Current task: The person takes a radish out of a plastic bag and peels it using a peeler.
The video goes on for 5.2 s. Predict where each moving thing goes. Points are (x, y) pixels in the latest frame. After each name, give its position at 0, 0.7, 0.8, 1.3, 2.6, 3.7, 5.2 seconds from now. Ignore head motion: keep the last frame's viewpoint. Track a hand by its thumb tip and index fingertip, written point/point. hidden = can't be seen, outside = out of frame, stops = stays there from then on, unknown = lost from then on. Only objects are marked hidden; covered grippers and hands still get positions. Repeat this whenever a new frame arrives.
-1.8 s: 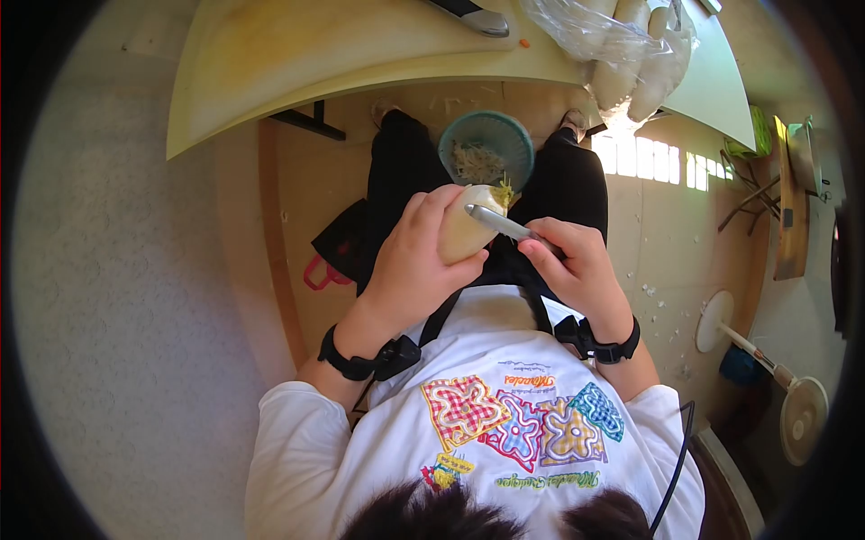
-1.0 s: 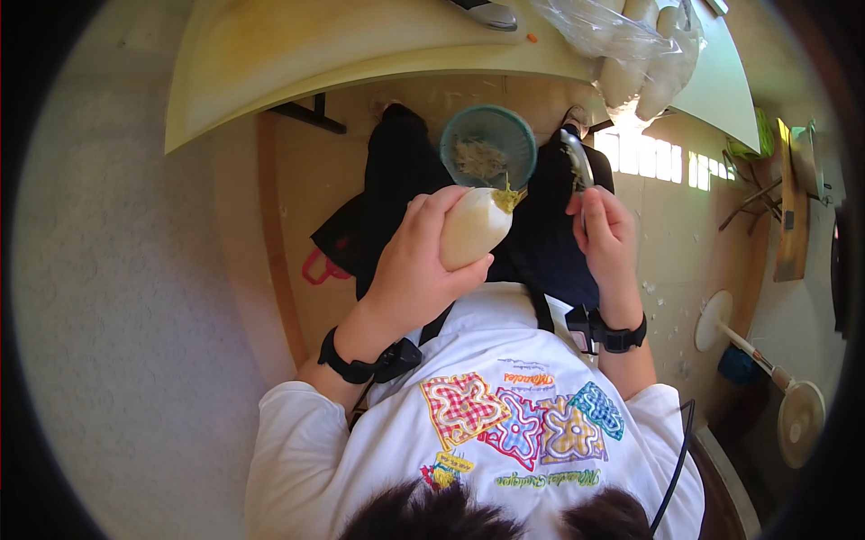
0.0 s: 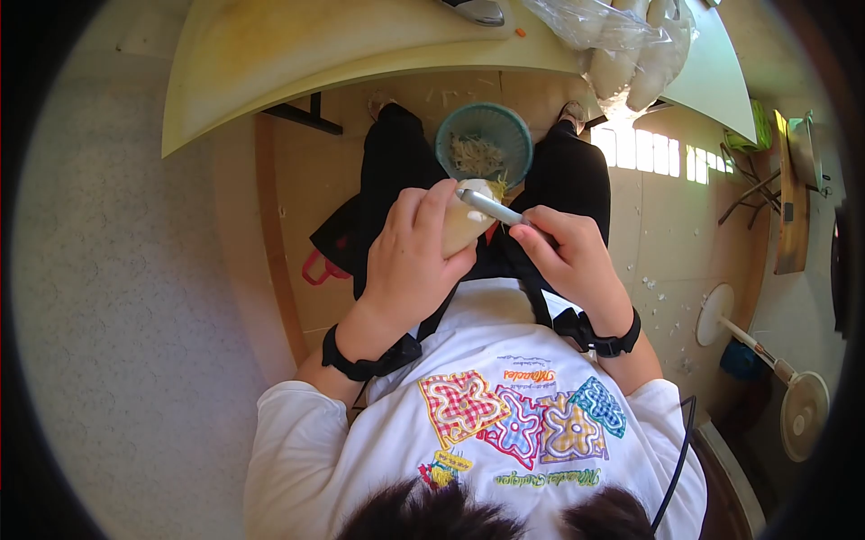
white radish: (464, 224) (474, 214) (474, 212) (468, 220) (474, 228) (451, 234) (419, 234)
metal vegetable peeler: (529, 203) (545, 186) (558, 183) (519, 224) (557, 166) (529, 187) (550, 96)
left hand: (466, 245)/(454, 186) (480, 237)/(464, 170) (483, 236)/(462, 169) (491, 248)/(472, 183) (494, 262)/(477, 195) (469, 267)/(499, 181) (432, 251)/(456, 190)

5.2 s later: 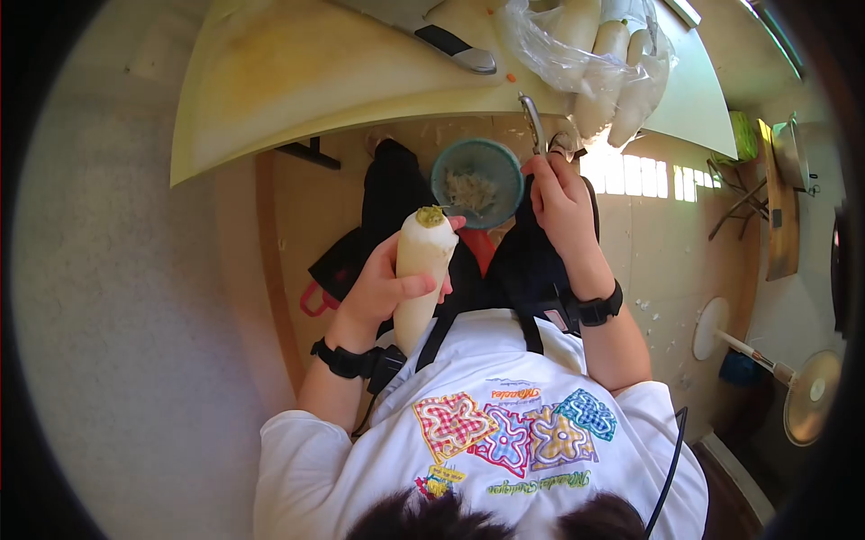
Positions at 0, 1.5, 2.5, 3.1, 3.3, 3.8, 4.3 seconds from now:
white radish: (422, 270) (463, 276) (468, 275) (474, 279) (462, 275) (453, 272) (462, 270)
metal vegetable peeler: (538, 138) (533, 217) (530, 216) (526, 218) (532, 219) (531, 223) (523, 222)
left hand: (434, 286)/(454, 229) (483, 309)/(497, 207) (492, 308)/(498, 202) (497, 314)/(508, 223) (489, 311)/(494, 206) (476, 299)/(480, 196) (481, 299)/(490, 202)
right hand: (532, 163)/(526, 169) (549, 227)/(529, 260) (540, 229)/(521, 256) (533, 235)/(517, 256) (540, 233)/(523, 257) (542, 232)/(524, 261) (530, 240)/(516, 263)

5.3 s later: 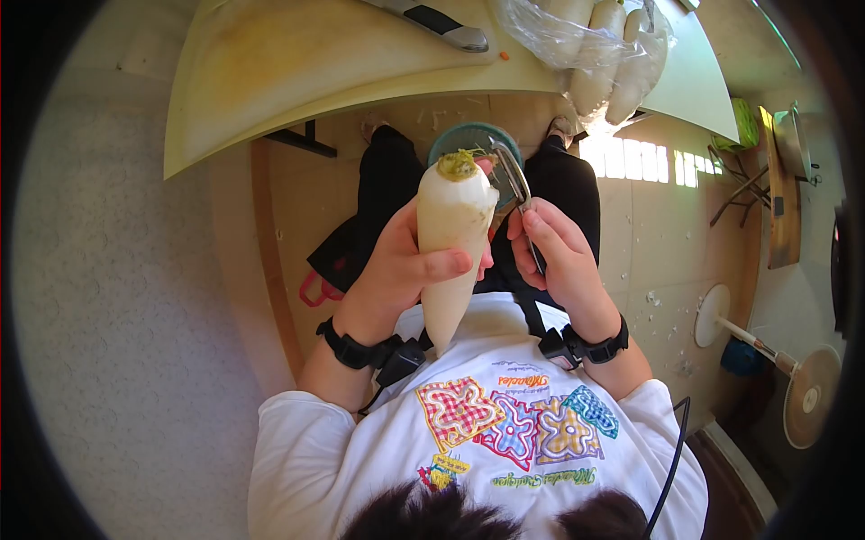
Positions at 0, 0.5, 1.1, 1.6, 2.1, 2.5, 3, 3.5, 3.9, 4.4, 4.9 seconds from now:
white radish: (451, 243) (453, 242) (448, 232) (441, 239) (420, 238) (460, 258) (456, 252) (457, 235) (463, 232) (462, 231) (446, 208)
metal vegetable peeler: (522, 197) (522, 200) (606, 154) (582, 135) (541, 149) (530, 177) (567, 147) (537, 207) (514, 215) (515, 211) (529, 196)
left hand: (472, 262)/(483, 171) (475, 258)/(484, 170) (464, 246)/(492, 173) (447, 229)/(480, 175) (400, 196)/(445, 174) (452, 219)/(490, 207) (436, 202)/(486, 209) (436, 182)/(469, 182) (443, 182)/(465, 166) (442, 178)/(460, 163) (414, 155)/(443, 149)
right hand: (530, 212)/(516, 238) (532, 213)/(516, 240) (538, 191)/(574, 194) (529, 160)/(557, 169) (517, 178)/(532, 190) (486, 219)/(491, 183) (528, 172)/(532, 171) (495, 244)/(502, 224) (494, 242)/(506, 236) (493, 243)/(501, 227) (514, 224)/(517, 224)

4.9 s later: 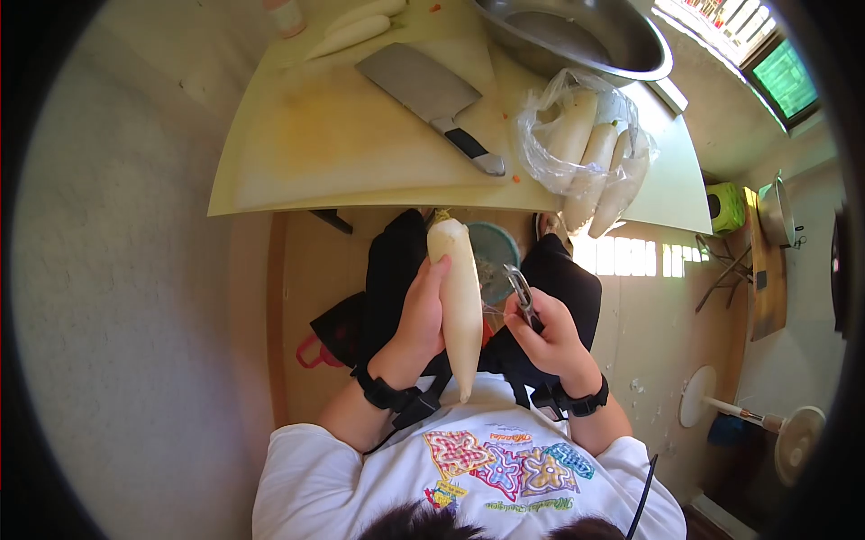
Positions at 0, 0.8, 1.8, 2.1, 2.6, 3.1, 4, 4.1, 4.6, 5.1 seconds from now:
white radish: (458, 300) (438, 318) (457, 311) (465, 315) (457, 312) (453, 315) (461, 323) stops
metal vegetable peeler: (523, 296) (542, 258) (541, 245) (535, 253) (550, 250) (536, 251) (493, 316) (493, 318) (488, 319) (497, 304)
left hand: (440, 256)/(461, 253) (427, 292)/(453, 278) (467, 315)/(460, 271) (479, 319)/(470, 278) (453, 297)/(462, 269) (432, 268)/(476, 275) (444, 281)/(483, 305) (441, 280)/(485, 304) (442, 281)/(483, 305) (450, 288)/(479, 300)
right hand: (510, 316)/(512, 316) (534, 279)/(536, 277) (501, 278)/(506, 273) (496, 288)/(501, 274) (516, 271)/(523, 266) (520, 267)/(525, 262) (499, 328)/(499, 310) (499, 331)/(498, 312) (495, 330)/(495, 313) (504, 316)/(508, 304)

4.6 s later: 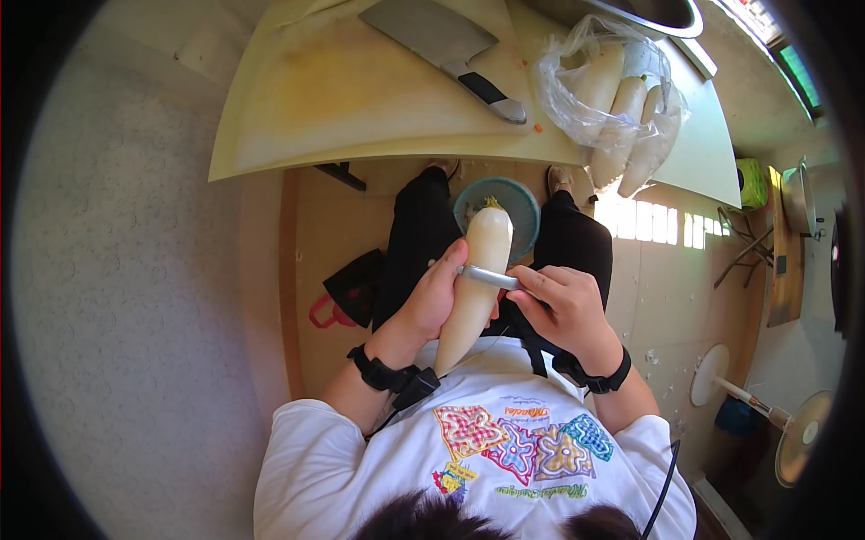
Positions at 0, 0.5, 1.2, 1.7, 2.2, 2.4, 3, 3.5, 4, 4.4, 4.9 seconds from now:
metal vegetable peeler: (507, 282) (517, 265) (526, 252) (566, 227) (523, 283) (508, 301) (509, 286) (518, 282) (510, 294) (522, 269) (552, 235)
left hand: (455, 239)/(501, 266) (465, 246)/(496, 260) (469, 252)/(499, 259) (459, 250)/(502, 273) (463, 248)/(497, 258) (461, 243)/(495, 242) (469, 256)/(487, 235) (476, 264)/(492, 243) (472, 261)/(490, 240) (473, 266)/(495, 253) (466, 267)/(493, 252)
right hand: (514, 294)/(514, 275) (524, 279)/(529, 266) (533, 266)/(538, 255) (571, 244)/(574, 235) (529, 297)/(532, 279) (517, 310)/(519, 292) (518, 297)/(521, 279) (523, 296)/(528, 279) (519, 303)/(522, 286) (527, 283)/(531, 270) (557, 252)/(561, 243)

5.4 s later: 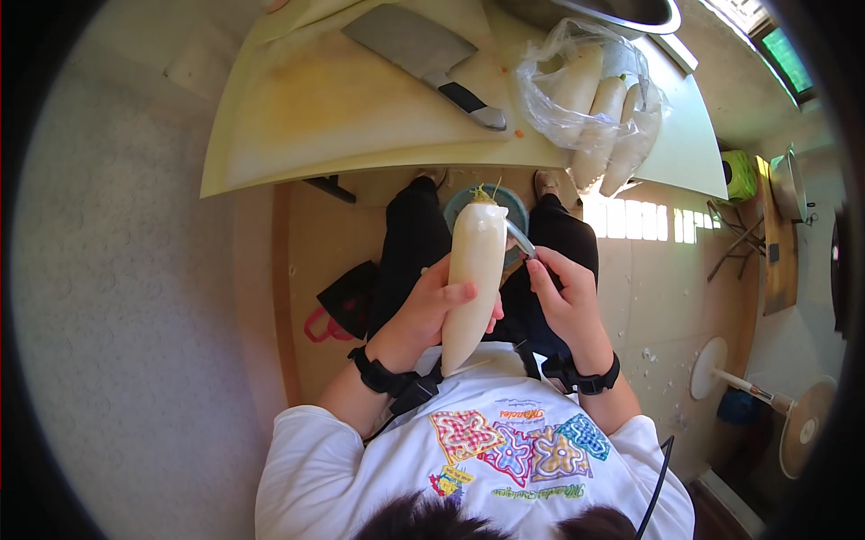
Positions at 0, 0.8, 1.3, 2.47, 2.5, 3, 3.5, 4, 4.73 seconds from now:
white radish: (473, 279) (487, 291) (486, 279) (484, 295) (484, 295) (484, 298) (484, 302) (485, 308) (489, 314)
metal vegetable peeler: (524, 243) (558, 221) (556, 237) (520, 279) (520, 278) (522, 267) (527, 260) (534, 248) (543, 236)
left hand: (473, 286)/(499, 252) (508, 308)/(507, 259) (500, 305)/(510, 245) (503, 304)/(505, 269) (504, 304)/(505, 270) (501, 304)/(506, 273) (505, 310)/(509, 271) (508, 318)/(513, 272) (508, 333)/(512, 274)
right hand: (532, 264)/(530, 257) (527, 246)/(528, 238) (552, 263)/(554, 238) (527, 292)/(528, 275) (527, 292)/(528, 275) (526, 282)/(531, 270) (531, 274)/(538, 263) (537, 263)/(545, 256) (546, 252)/(553, 244)

